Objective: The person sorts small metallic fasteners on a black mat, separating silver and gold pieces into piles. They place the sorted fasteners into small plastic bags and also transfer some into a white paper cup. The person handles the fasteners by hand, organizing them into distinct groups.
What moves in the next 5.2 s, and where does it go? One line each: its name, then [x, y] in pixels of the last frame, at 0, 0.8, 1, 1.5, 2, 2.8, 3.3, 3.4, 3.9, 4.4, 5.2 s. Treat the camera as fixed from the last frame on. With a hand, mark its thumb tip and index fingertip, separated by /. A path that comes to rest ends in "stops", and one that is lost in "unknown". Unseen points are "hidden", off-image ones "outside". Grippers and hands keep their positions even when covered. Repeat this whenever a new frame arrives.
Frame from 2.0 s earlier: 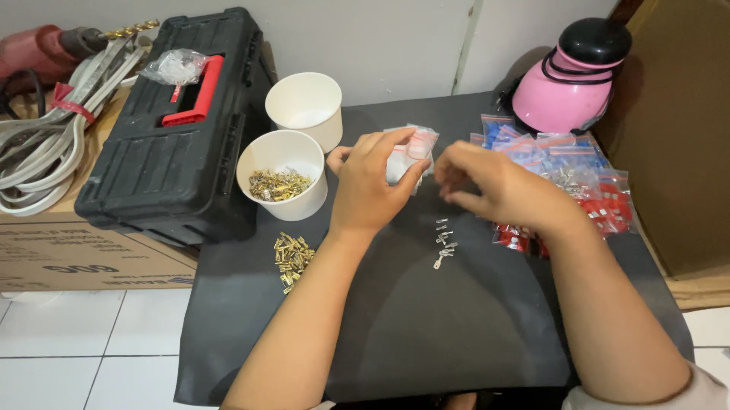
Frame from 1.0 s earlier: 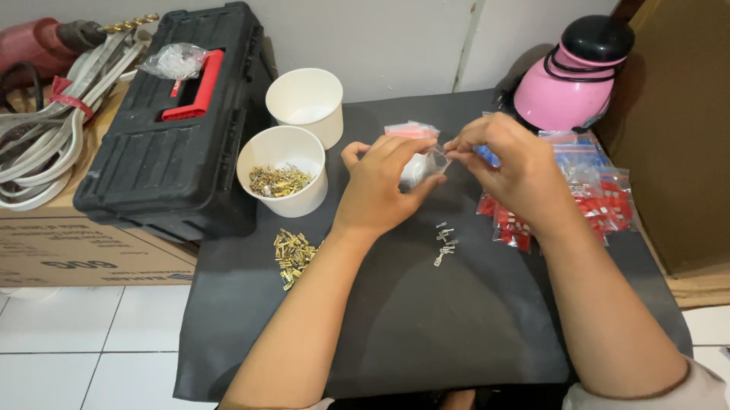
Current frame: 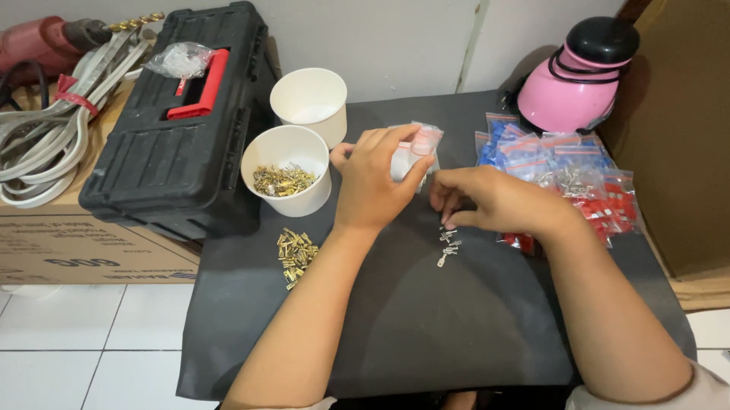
small clear zip bag: [414, 159] [428, 168] [430, 168] [432, 168] [415, 160] [429, 167] [415, 161] [416, 161] [415, 161] [427, 166] [413, 159]
left hand: [432, 158]/[418, 130] [446, 179]/[441, 145] [446, 179]/[442, 145] [447, 177]/[440, 145] [432, 159]/[420, 133] [445, 179]/[440, 146] [432, 160]/[421, 133] [432, 161]/[421, 135] [431, 161]/[419, 134] [445, 176]/[440, 144] [431, 159]/[420, 132]
right hand: [449, 226]/[435, 206] [454, 151]/[458, 147] [455, 149]/[459, 149] [461, 140]/[460, 145] [453, 240]/[446, 221] [452, 152]/[461, 149] [441, 237]/[424, 205] [445, 240]/[431, 213] [446, 217]/[439, 207] [449, 149]/[455, 149] [452, 240]/[445, 218]

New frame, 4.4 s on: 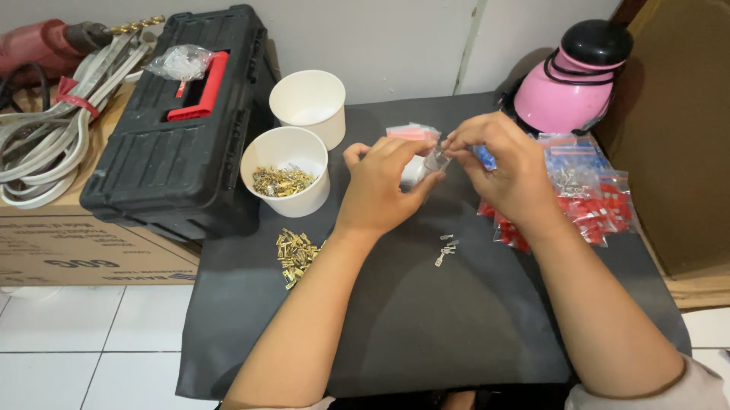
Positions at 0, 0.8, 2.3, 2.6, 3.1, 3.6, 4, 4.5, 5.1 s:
small clear zip bag: [424, 166] [410, 160] [410, 160] [410, 158] [410, 160] [411, 160] [423, 164] [422, 164] [414, 158]
silver spade fastener: hidden [451, 244] [451, 244] [450, 243] [446, 233] [441, 226] [447, 147] [440, 152] hidden
left hand: [441, 176]/[436, 145] [428, 159]/[417, 134] [427, 159]/[417, 133] [427, 159]/[415, 133] [429, 160]/[417, 134] [428, 160]/[418, 136] [437, 172]/[432, 142] [438, 174]/[433, 142] [433, 164]/[423, 138]
right hand: [445, 150]/[451, 150] [449, 240]/[443, 218] [453, 245]/[451, 223] [459, 247]/[452, 228] [457, 231]/[447, 218] [443, 233]/[444, 219] [449, 146]/[473, 142] [447, 154]/[470, 147] [449, 256]/[447, 237]

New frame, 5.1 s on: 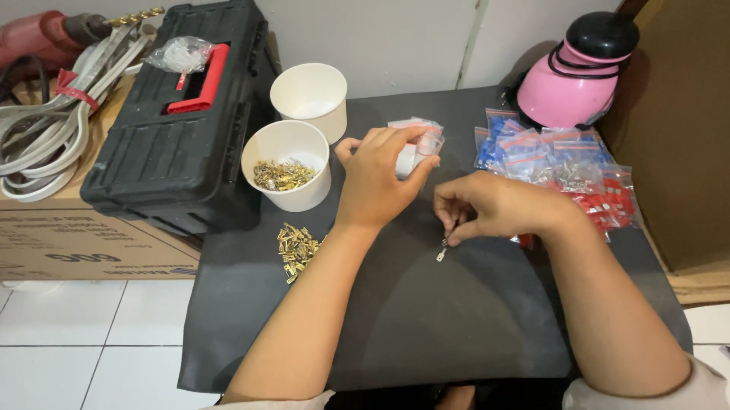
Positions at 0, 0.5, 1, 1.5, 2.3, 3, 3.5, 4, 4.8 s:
silver spade fastener: [440, 255] [440, 255] [440, 255] [440, 255] [440, 255] [441, 255] [444, 151] [438, 143] hidden
silver spade fastener: hidden [447, 235] [447, 235] [447, 235] [451, 146] hidden hidden hidden hidden
silver spade fastener: [446, 243] [447, 143] [448, 145] hidden hidden hidden hidden hidden hidden
left hand: [436, 159]/[427, 133] [436, 163]/[429, 135] [446, 172]/[441, 141] [433, 155]/[421, 129] [443, 171]/[438, 141] [435, 159]/[426, 132] [436, 162]/[428, 135] [443, 173]/[437, 142] [423, 147]/[414, 110]
right hand: [451, 252]/[449, 234] [454, 151]/[477, 139] [452, 140]/[468, 141] [451, 229]/[448, 204] [452, 147]/[471, 134] [446, 269]/[442, 249] [449, 156]/[471, 153] [447, 144]/[458, 149] [445, 146]/[458, 111]

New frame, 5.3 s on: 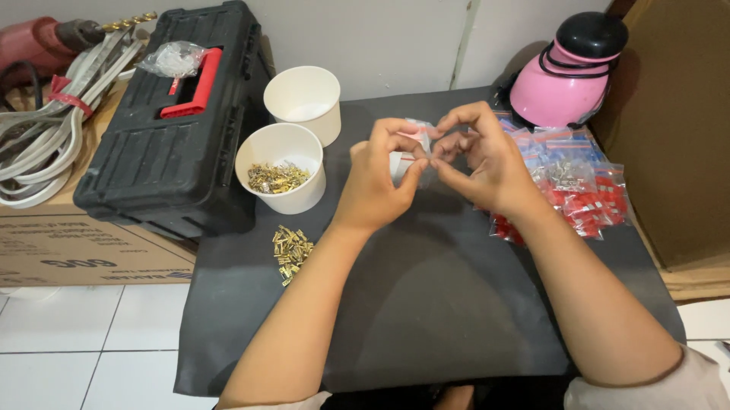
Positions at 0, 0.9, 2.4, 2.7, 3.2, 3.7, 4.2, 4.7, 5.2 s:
small clear zip bag: [412, 169] [425, 165] [538, 186] [534, 186] [526, 187] stops
white paper cup of fasteners: [281, 169] [281, 169] [281, 169] [281, 169] [289, 178] [305, 182] [301, 188] [283, 195] [282, 196]
left hand: [426, 163]/[414, 131] [433, 157]/[400, 113] [481, 222]/[501, 200] [532, 289]/[496, 266] [505, 271]/[471, 260] [402, 176]/[386, 173] [274, 171]/[266, 170] [272, 173]/[259, 183] [268, 176]/[251, 184]
right hand: [434, 161]/[445, 126] [432, 154]/[451, 113] [556, 161]/[539, 151] [476, 126]/[472, 117] [306, 160]/[318, 154] [323, 206]/[324, 150] [315, 192]/[315, 141] [315, 193]/[306, 144] [315, 189]/[309, 142]

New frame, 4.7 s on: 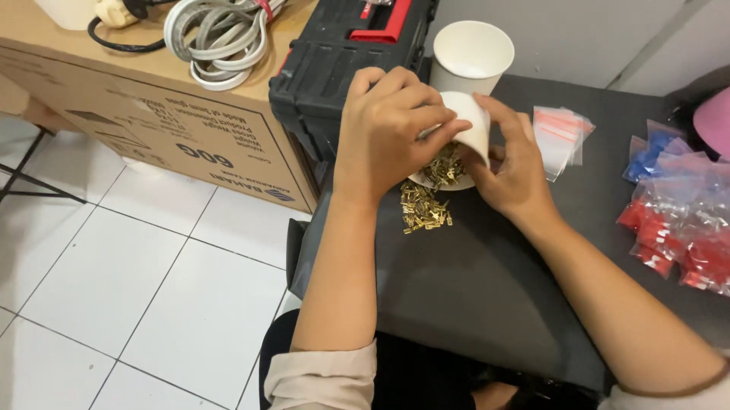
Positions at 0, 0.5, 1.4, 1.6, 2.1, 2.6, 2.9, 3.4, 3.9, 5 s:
white paper cup of fasteners: [449, 141] [451, 142] [455, 139] [455, 139] [476, 125] [473, 122] [463, 121] [455, 119] [452, 117] [453, 109]
left hand: [470, 115]/[448, 121] [472, 116]/[446, 120] [467, 118]/[450, 119] [467, 119]/[449, 120] [469, 115]/[461, 107] [466, 114]/[456, 120] [460, 122]/[461, 131] [433, 136]/[448, 138] [442, 124]/[439, 137] [490, 121]/[491, 108]
right hand: [465, 150]/[479, 98] [469, 146]/[481, 97] [456, 149]/[480, 96] [460, 147]/[483, 96] [516, 109]/[502, 101] [512, 109]/[493, 116] [497, 117]/[487, 121] [488, 118]/[482, 110] [482, 120]/[475, 112] [477, 152]/[483, 139]

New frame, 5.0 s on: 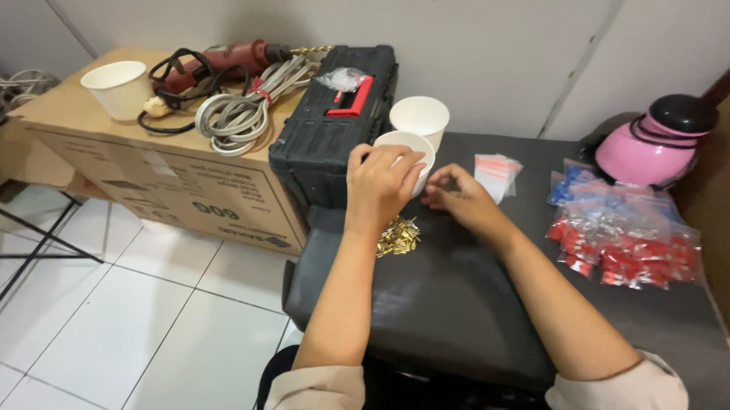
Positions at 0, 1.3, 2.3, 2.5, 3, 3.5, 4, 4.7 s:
silver spade fastener: hidden hidden hidden [418, 224] [430, 226] [452, 265] [457, 263] [469, 262]
silver spade fastener: hidden hidden hidden hidden hidden hidden [370, 228] [451, 270]
left hand: [422, 165]/[422, 156] [439, 183]/[434, 186] [388, 242]/[387, 237] [385, 242]/[384, 239] [382, 239]/[380, 239] [374, 237]/[374, 236] [365, 231]/[368, 224] [445, 263]/[444, 254]
right hand: [426, 190]/[431, 181] [441, 202]/[436, 195] [415, 231]/[415, 225] [420, 225]/[416, 216] [432, 222]/[427, 216] [455, 269]/[450, 259] [463, 262]/[463, 258] [475, 261]/[474, 252]

